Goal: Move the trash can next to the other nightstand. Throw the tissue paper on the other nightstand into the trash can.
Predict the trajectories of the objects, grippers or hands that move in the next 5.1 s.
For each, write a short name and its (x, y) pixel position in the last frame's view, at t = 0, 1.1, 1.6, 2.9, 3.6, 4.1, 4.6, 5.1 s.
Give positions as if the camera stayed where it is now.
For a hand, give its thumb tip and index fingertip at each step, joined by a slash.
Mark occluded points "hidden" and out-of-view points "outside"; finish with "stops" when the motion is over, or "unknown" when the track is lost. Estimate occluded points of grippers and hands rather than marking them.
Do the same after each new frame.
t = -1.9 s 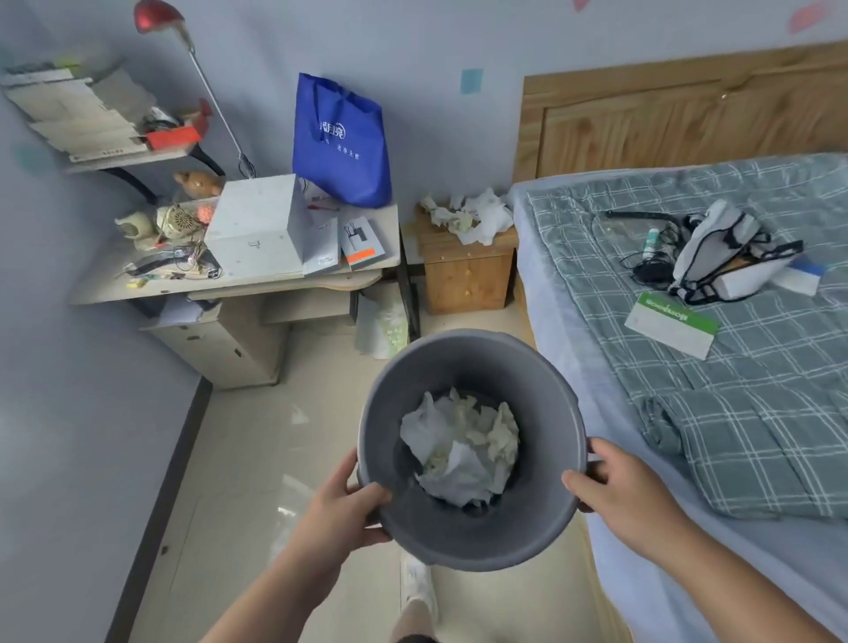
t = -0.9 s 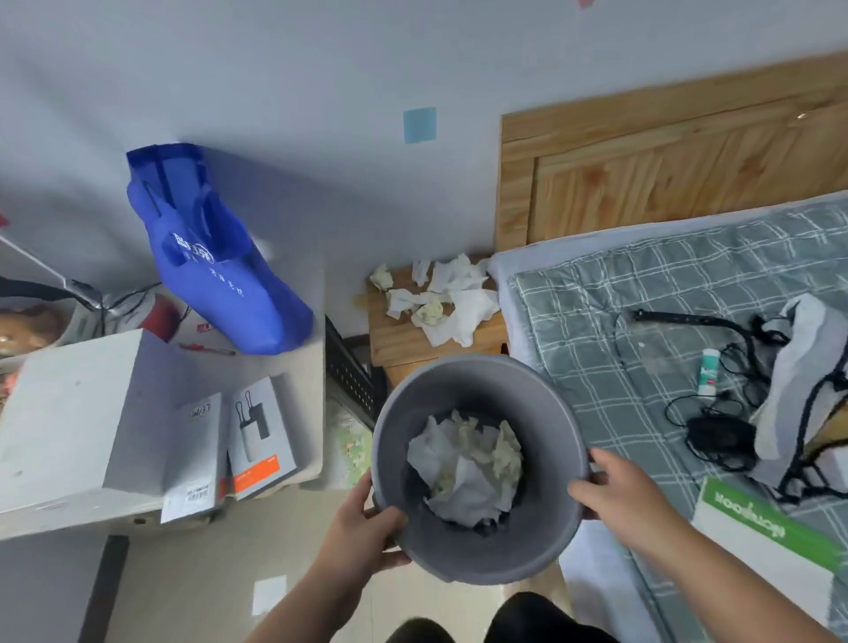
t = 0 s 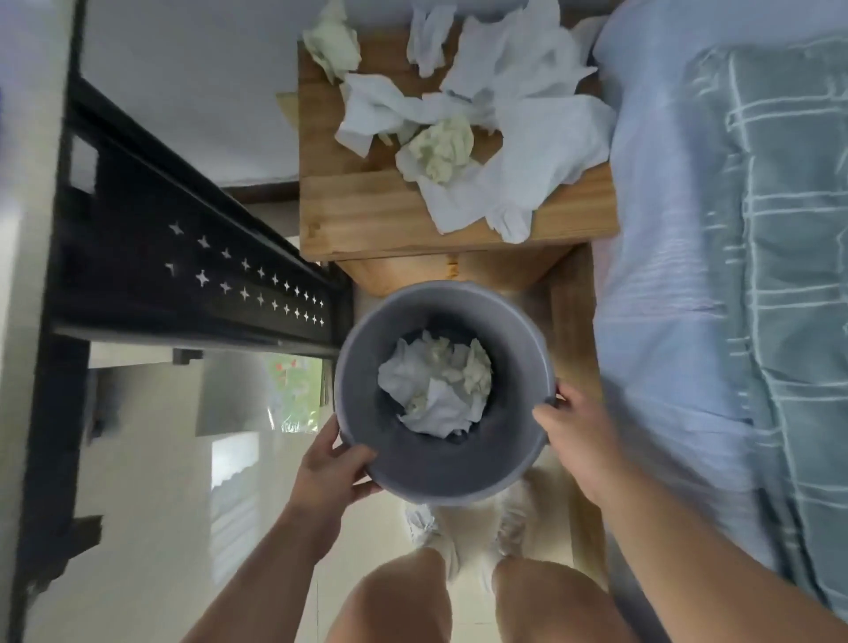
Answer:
gray plastic trash can: (445, 394) (436, 355) stops
small flat white tissue: (450, 202) (450, 202) (450, 202) (421, 161) (390, 370) hidden hidden hidden
large white tissue sheet: (550, 143) (550, 143) (550, 143) (554, 90) (453, 345) (417, 327) hidden hidden
crumpled yellowish tissue ball: (443, 148) (443, 148) (443, 148) (443, 148) (443, 148) (443, 148) (443, 148) (480, 173)
narrow twisted white tissue: (510, 221) (510, 221) (510, 221) (510, 221) (510, 221) (510, 221) (510, 221) (523, 188)
left hand: (374, 458)/(376, 415) (388, 369)/(396, 353) (459, 212)/(452, 191) (373, 175)/(387, 159) (377, 377)/(373, 365) (391, 328)/(393, 312) (496, 157)/(475, 119) (499, 157)/(485, 129)
right hand: (539, 417)/(525, 407) (550, 342)/(551, 328) (565, 148)/(574, 109) (602, 96)/(610, 138) (479, 346)/(476, 351) (500, 297)/(494, 303) (530, 180)/(538, 168) (540, 184)/(526, 177)

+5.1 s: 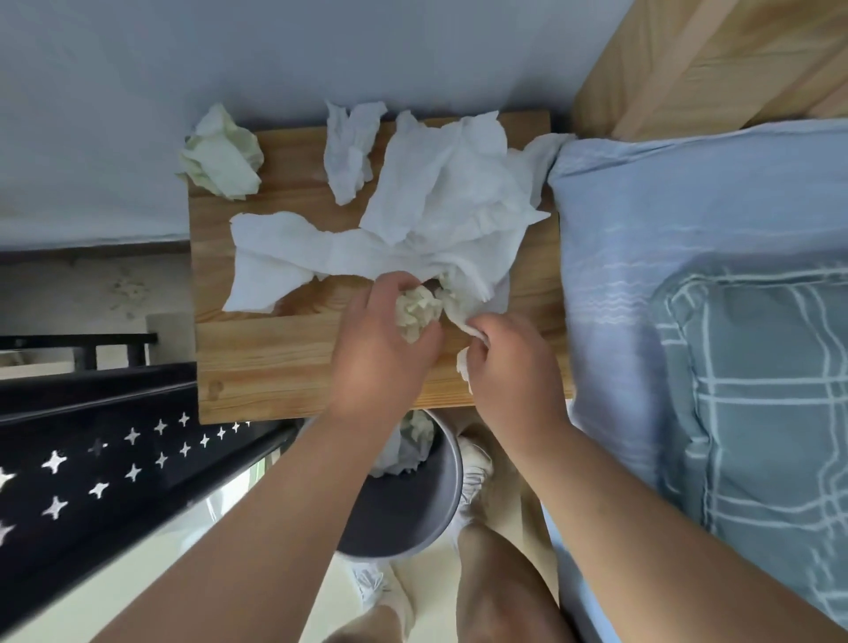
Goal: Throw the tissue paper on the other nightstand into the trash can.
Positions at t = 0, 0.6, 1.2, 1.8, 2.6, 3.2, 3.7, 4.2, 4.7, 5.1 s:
crumpled yellowish tissue ball: (417, 312) (299, 420) (332, 487) (346, 477) (361, 467) (361, 467) (361, 467) hidden hidden hidden
narrow twisted white tissue: (466, 338) (451, 416) (412, 488) hidden hidden hidden hidden hidden hidden hidden
small white tissue piece: (260, 280) (260, 280) (260, 280) (260, 280) (270, 279) (257, 290) (314, 462) (354, 471) hidden hidden
crumpled white tissue: (421, 255) (421, 255) (421, 255) (421, 255) (412, 243) (412, 245) (433, 448) (409, 471) hidden hidden
left hand: (434, 318)/(417, 281) (305, 437)/(284, 402) (336, 511)/(320, 474) (339, 482)/(336, 466) (276, 276)/(218, 227) (225, 306)/(232, 299) (286, 484)/(293, 477) (336, 503)/(330, 478) (341, 486)/(338, 468) (349, 311)/(311, 261)
right hand: (485, 343)/(471, 325) (465, 411)/(463, 437) (404, 482)/(410, 463) (431, 456)/(423, 451) (379, 287)/(378, 227) (424, 212)/(410, 233) (438, 446)/(433, 467) (406, 474)/(408, 462) (442, 453)/(442, 433) (470, 290)/(483, 258)

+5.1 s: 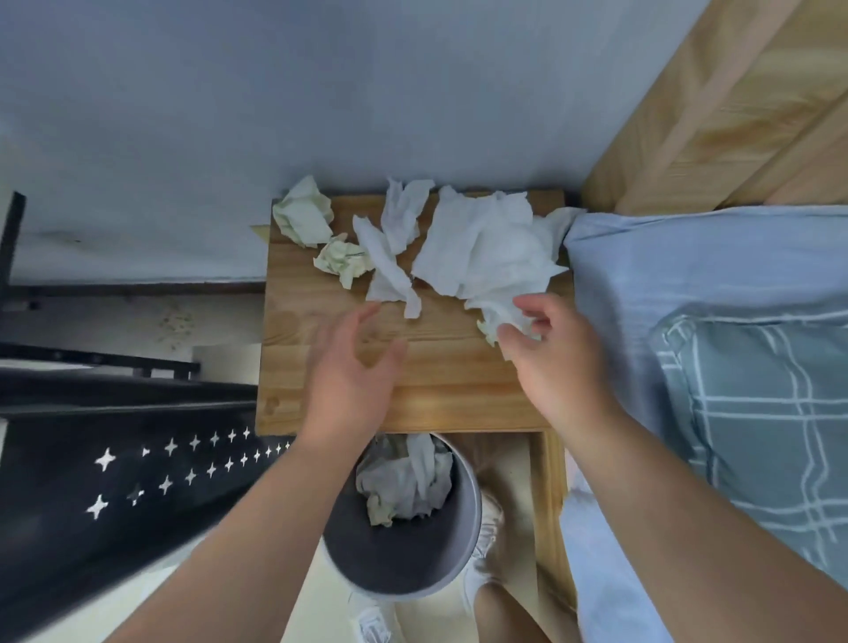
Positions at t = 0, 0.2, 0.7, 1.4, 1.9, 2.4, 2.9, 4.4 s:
white tissue strip with yellowish wad: (378, 264) (378, 264) (381, 272) (356, 318) (343, 420) (351, 517) (378, 512) hidden
wide white tissue sheet: (497, 245) (497, 245) (474, 240) (508, 237) (560, 305) (473, 478) (429, 477) hidden
left hand: (404, 335)/(376, 295) (375, 298)/(347, 243) (384, 281)/(384, 248) (352, 316)/(355, 306) (336, 421)/(332, 412) (338, 525)/(338, 503) (369, 506)/(360, 492) (441, 291)/(448, 245)
right hand: (502, 324)/(512, 300) (491, 301)/(511, 280) (476, 262)/(491, 202) (531, 229)/(537, 264) (565, 317)/(561, 361) (466, 496)/(456, 525) (429, 483)/(432, 496) (524, 287)/(527, 246)

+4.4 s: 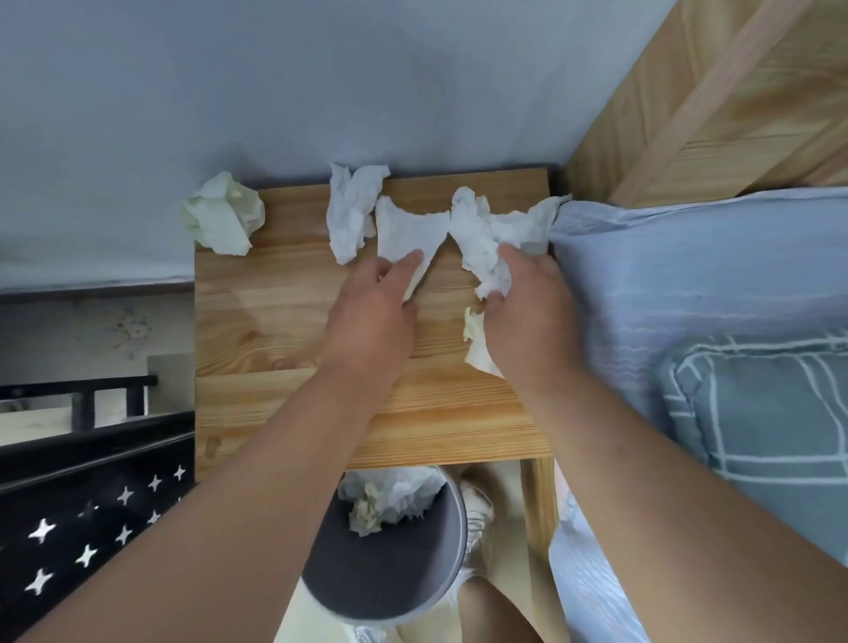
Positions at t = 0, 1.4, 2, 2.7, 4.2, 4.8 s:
long white tissue piece: (408, 241) (345, 528) hidden hidden hidden hidden
ragged white tissue: (480, 241) (398, 571) (375, 552) hidden hidden hidden
crumpled pale green tissue ball: (224, 213) (224, 213) (224, 213) (235, 210) (332, 533) hidden
small folded white tissue: (354, 208) (354, 208) (354, 208) (354, 208) (428, 534) hidden
left hand: (404, 300)/(410, 244) (310, 578)/(324, 571) (332, 559)/(340, 543) (268, 252)/(227, 200) (337, 565)/(310, 514) (349, 550)/(355, 538)
right hand: (502, 293)/(505, 242) (413, 547)/(406, 538) (421, 527)/(419, 499) (405, 252)/(416, 211) (424, 546)/(426, 526) (426, 521)/(427, 505)

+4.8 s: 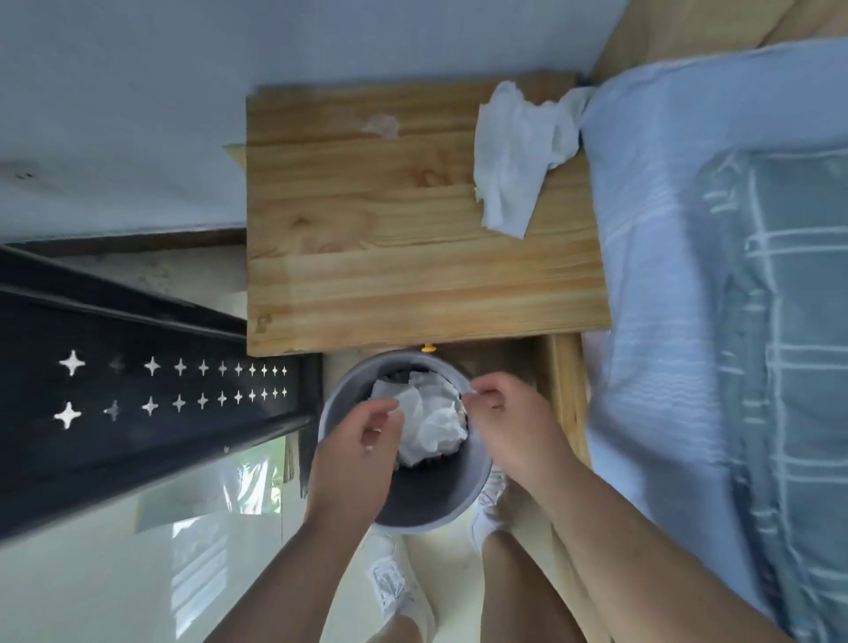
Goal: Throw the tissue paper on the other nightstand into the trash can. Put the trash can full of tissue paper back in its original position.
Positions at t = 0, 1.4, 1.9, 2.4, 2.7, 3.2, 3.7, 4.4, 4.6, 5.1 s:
gray plastic trash can: (405, 441) (405, 441) (405, 441) (405, 441) (405, 441) (407, 434) (409, 481) hidden hidden hidden
flat white tissue with yellowish edge: (509, 172) (443, 201) (380, 311) (369, 451) (377, 440) (385, 429) hidden hidden hidden hidden
wrinkled white tissue: (564, 123) (498, 141) (478, 239) (452, 401) (436, 420) hidden hidden hidden hidden hidden
left hand: (396, 411)/(402, 400) (436, 214)/(449, 196) (377, 316)/(385, 301) (367, 450)/(370, 441) (376, 462)/(353, 436) (347, 453)/(321, 424) (321, 519)/(325, 485) unknown
right hand: (466, 394)/(466, 386) (505, 152)/(515, 129) (486, 253)/(485, 260) (450, 418)/(460, 402) (428, 438)/(444, 405) (469, 427)/(483, 406) (502, 470)/(500, 475) unknown

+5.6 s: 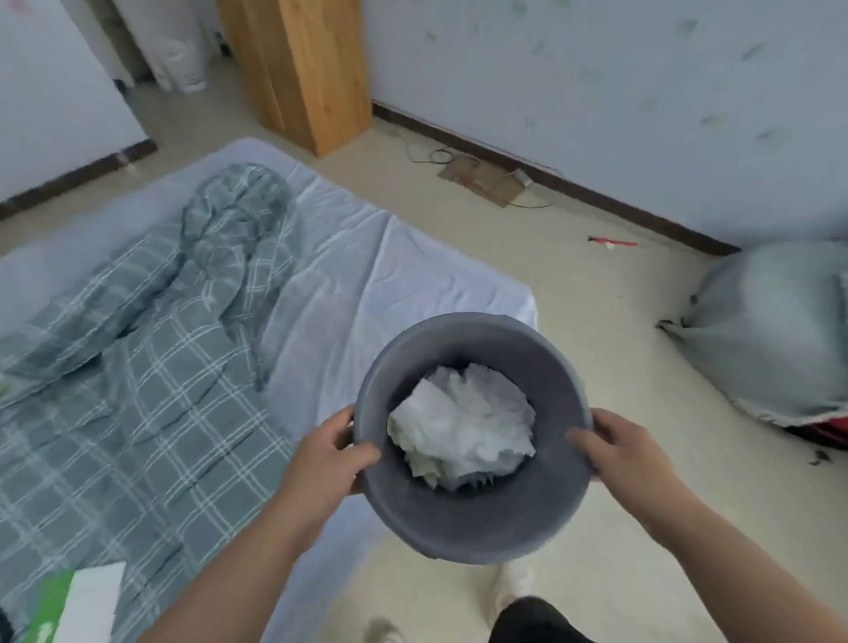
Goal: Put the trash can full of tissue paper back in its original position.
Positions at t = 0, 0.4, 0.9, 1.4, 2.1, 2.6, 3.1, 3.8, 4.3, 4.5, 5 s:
gray plastic trash can: (473, 437) (710, 368) (723, 239) (679, 128) (527, 68) (429, 30) outside outside outside outside outside
left hand: (372, 462)/(389, 417) (621, 346)/(641, 327) (653, 228)/(669, 215) (627, 125)/(638, 111) (502, 75)/(493, 66) (405, 36)/(397, 28) (325, 6)/outside outside outside (96, 3)/(87, 2) (31, 5)/(23, 1)
right hand: (574, 438)/(570, 450) (800, 399)/(782, 407) (789, 259)/(779, 250) (729, 140)/(724, 143) (556, 66)/(556, 70) (456, 33)/(455, 33) outside outside outside outside/(139, 1) outside

